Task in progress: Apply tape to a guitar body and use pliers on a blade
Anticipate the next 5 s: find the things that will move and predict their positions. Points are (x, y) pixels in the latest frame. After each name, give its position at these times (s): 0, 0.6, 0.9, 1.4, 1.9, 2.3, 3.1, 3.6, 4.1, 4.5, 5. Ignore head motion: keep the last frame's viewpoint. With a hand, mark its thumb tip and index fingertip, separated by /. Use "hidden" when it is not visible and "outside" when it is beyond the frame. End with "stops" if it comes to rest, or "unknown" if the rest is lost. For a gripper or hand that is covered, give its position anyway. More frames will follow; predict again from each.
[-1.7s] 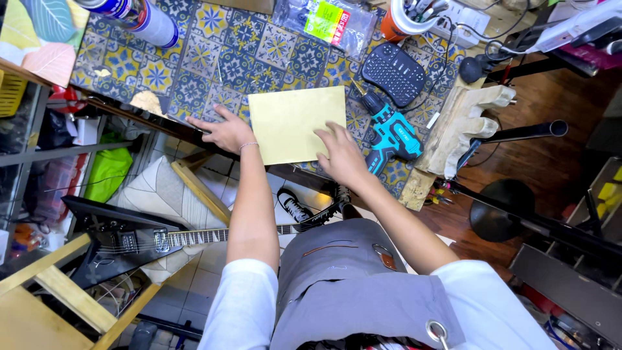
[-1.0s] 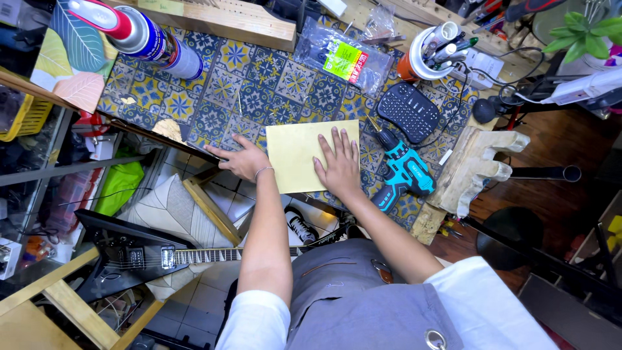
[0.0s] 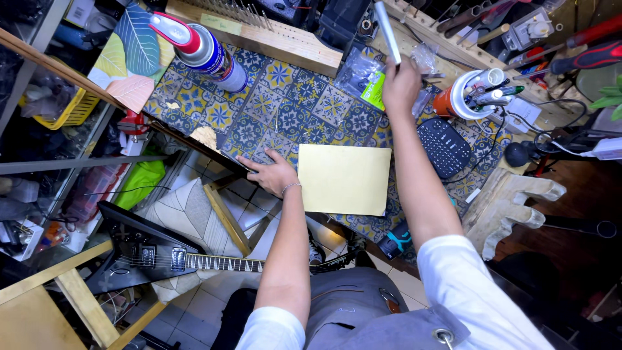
white plastic blade case: (387, 32) (396, 81) (377, 29) (371, 22) stops
white plastic blade case: hidden hidden hidden hidden hidden outside (373, 242) (325, 261) (368, 232) (361, 259) (344, 273)
small white case cap: hidden hidden hidden hidden hidden hidden hidden hidden (333, 288) outside outside
left hand: (265, 148)/(236, 158) (265, 148)/(236, 158) (263, 148)/(234, 157) (258, 148)/(231, 156) (256, 146)/(229, 155) (255, 148)/(229, 157) (262, 165)/(233, 162) (323, 278)/(331, 277) (334, 297)/(338, 289) outside outside
right hand: (390, 58)/(391, 58) (407, 96)/(394, 104) (386, 41)/(387, 47) outside outside outside (388, 228)/(388, 225) (325, 258)/(335, 234) (380, 221)/(376, 210) (367, 249)/(352, 237) (356, 268)/(346, 251)

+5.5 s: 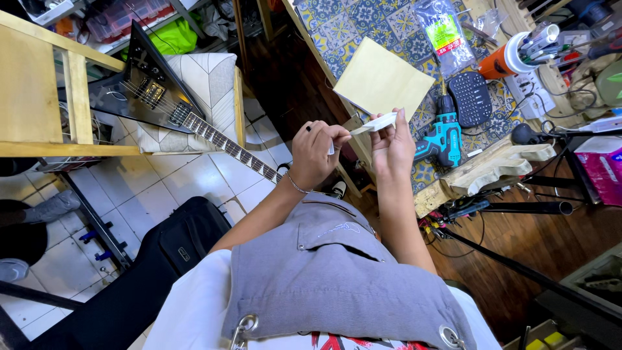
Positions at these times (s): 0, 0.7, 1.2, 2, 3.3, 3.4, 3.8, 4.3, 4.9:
white plastic blade case: (382, 122) (387, 120) (377, 146) (364, 124) (362, 143) (366, 143) (396, 139) (406, 134) (394, 160)
small white case cap: (330, 148) (282, 129) (280, 129) (313, 158) hidden hidden hidden hidden hidden
steel snap-off knife blade: (360, 130) (325, 93) (325, 94) (359, 79) (366, 105) (375, 104) (409, 100) (426, 92) (422, 125)
left hand: (348, 134)/(345, 134) (296, 110)/(301, 117) (290, 109)/(298, 115) (332, 157)/(324, 133) (356, 160)/(357, 148) (360, 159)/(361, 149) (382, 152)/(387, 146) (389, 154)/(391, 144) (387, 169)/(389, 161)
right hand: (402, 112)/(393, 111) (410, 111)/(399, 112) (385, 113)/(385, 96) (391, 76)/(383, 82) (406, 109)/(390, 115) (413, 110)/(394, 116) (452, 111)/(429, 116) (474, 99)/(452, 100) (469, 113)/(450, 118)

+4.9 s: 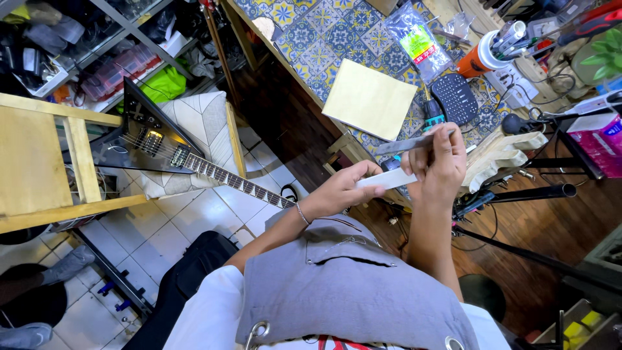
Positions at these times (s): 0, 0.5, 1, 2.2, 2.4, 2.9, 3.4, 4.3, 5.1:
white plastic blade case: (387, 180) (349, 75) outside hidden hidden hidden hidden hidden hidden
steel snap-off knife blade: (406, 144) (418, 195) (409, 215) (354, 221) (387, 264) (455, 332) (465, 303) (460, 265) (408, 286)
left hand: (382, 189)/(383, 180) (355, 82)/(350, 84) outside (344, 208)/(344, 208) (381, 246)/(380, 243) (465, 343)/(464, 341) (476, 311)/(474, 308) (487, 280)/(482, 271) (408, 282)/(408, 278)
right hand: (448, 128)/(431, 134) (444, 180)/(434, 182) (432, 217)/(425, 219) (365, 235)/(361, 246) (396, 276)/(392, 284) (452, 343)/(441, 347) (459, 319)/(448, 326) (449, 262)/(437, 267) (420, 259)/(417, 260)

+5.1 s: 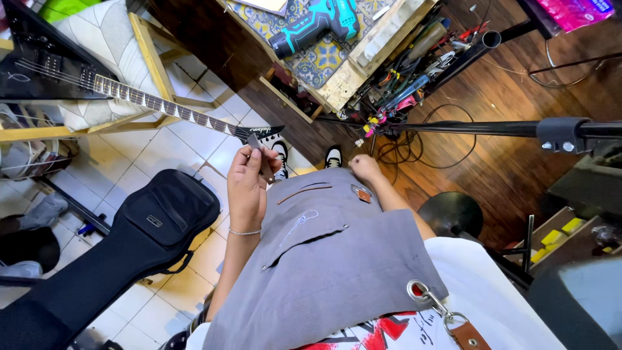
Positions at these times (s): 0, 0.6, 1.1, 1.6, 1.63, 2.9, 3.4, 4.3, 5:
steel snap-off knife blade: (259, 157) (261, 169) (259, 183) (261, 183) (260, 182) hidden (243, 118) (237, 115) (258, 128)
left hand: (255, 151)/(261, 149) (254, 157)/(262, 161) (247, 159)/(260, 171) (252, 157)/(263, 173) (252, 156)/(262, 173) (328, 121)/(326, 141) (246, 108)/(249, 112) (237, 104)/(242, 107) (260, 117)/(262, 116)
right hand: (350, 161)/(349, 164) (363, 143)/(364, 145) (351, 169)/(351, 173) (354, 165)/(356, 169) (354, 165)/(355, 169) (361, 223)/(360, 227) (340, 142)/(358, 128) (358, 170)/(372, 157) (372, 168)/(373, 169)

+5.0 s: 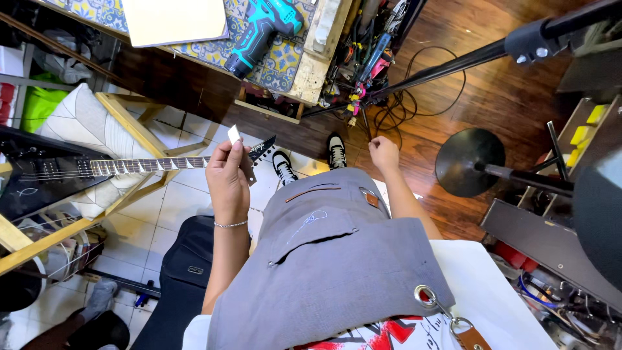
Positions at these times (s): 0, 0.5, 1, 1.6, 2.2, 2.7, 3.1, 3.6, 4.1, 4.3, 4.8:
steel snap-off knife blade: (241, 154) (245, 165) (243, 194) (241, 198) (248, 200) (245, 204) (241, 195) (241, 188) (236, 192) (223, 195) (224, 210)
left hand: (238, 143)/(240, 141) (240, 158)/(242, 156) (232, 185)/(234, 183) (233, 191)/(233, 192) (238, 191)/(239, 195) (234, 195)/(235, 197) (232, 188)/(233, 188) (233, 179)/(236, 177) (228, 180)/(231, 178) (215, 184)/(218, 182) (217, 201)/(217, 202)
right hand: (368, 143)/(370, 143) (364, 136)/(365, 139) (355, 63)/(371, 50) outside outside outside/(402, 6) (390, 23)/(389, 22) (354, 82)/(358, 68) (352, 111)/(350, 104) (359, 76)/(361, 68) (366, 41)/(369, 49)

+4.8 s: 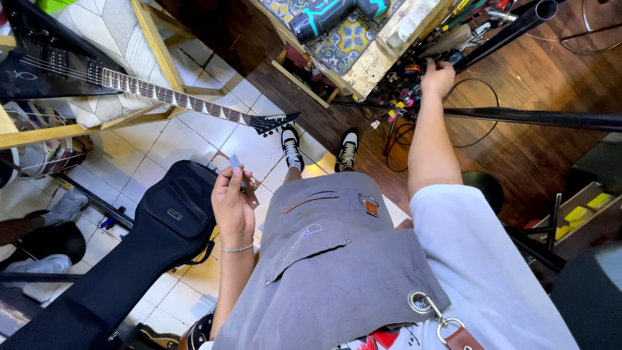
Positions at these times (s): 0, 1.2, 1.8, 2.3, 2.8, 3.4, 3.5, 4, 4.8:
steel snap-off knife blade: (243, 181) (262, 163) (336, 149) (311, 166) (305, 188) (282, 170) (282, 175) (288, 184) (291, 185)
black and yellow pliers: hidden (456, 48) (367, 109) (327, 128) (331, 161) (318, 171) (317, 178) (336, 176) (331, 186)
left hand: (238, 170)/(238, 171) (257, 151)/(262, 151) (339, 145)/(341, 145) (313, 169)/(318, 172) (303, 194)/(311, 194) (279, 177)/(282, 175) (278, 179)/(283, 176) (283, 189)/(292, 183) (289, 191)/(296, 187)
right hand: (432, 57)/(432, 65) (461, 64)/(454, 67) (375, 127)/(362, 130) (339, 161)/(330, 159) (322, 184)/(321, 174) (320, 192)/(322, 192) (324, 192)/(321, 192) (355, 185)/(353, 181) (335, 195)/(332, 181)

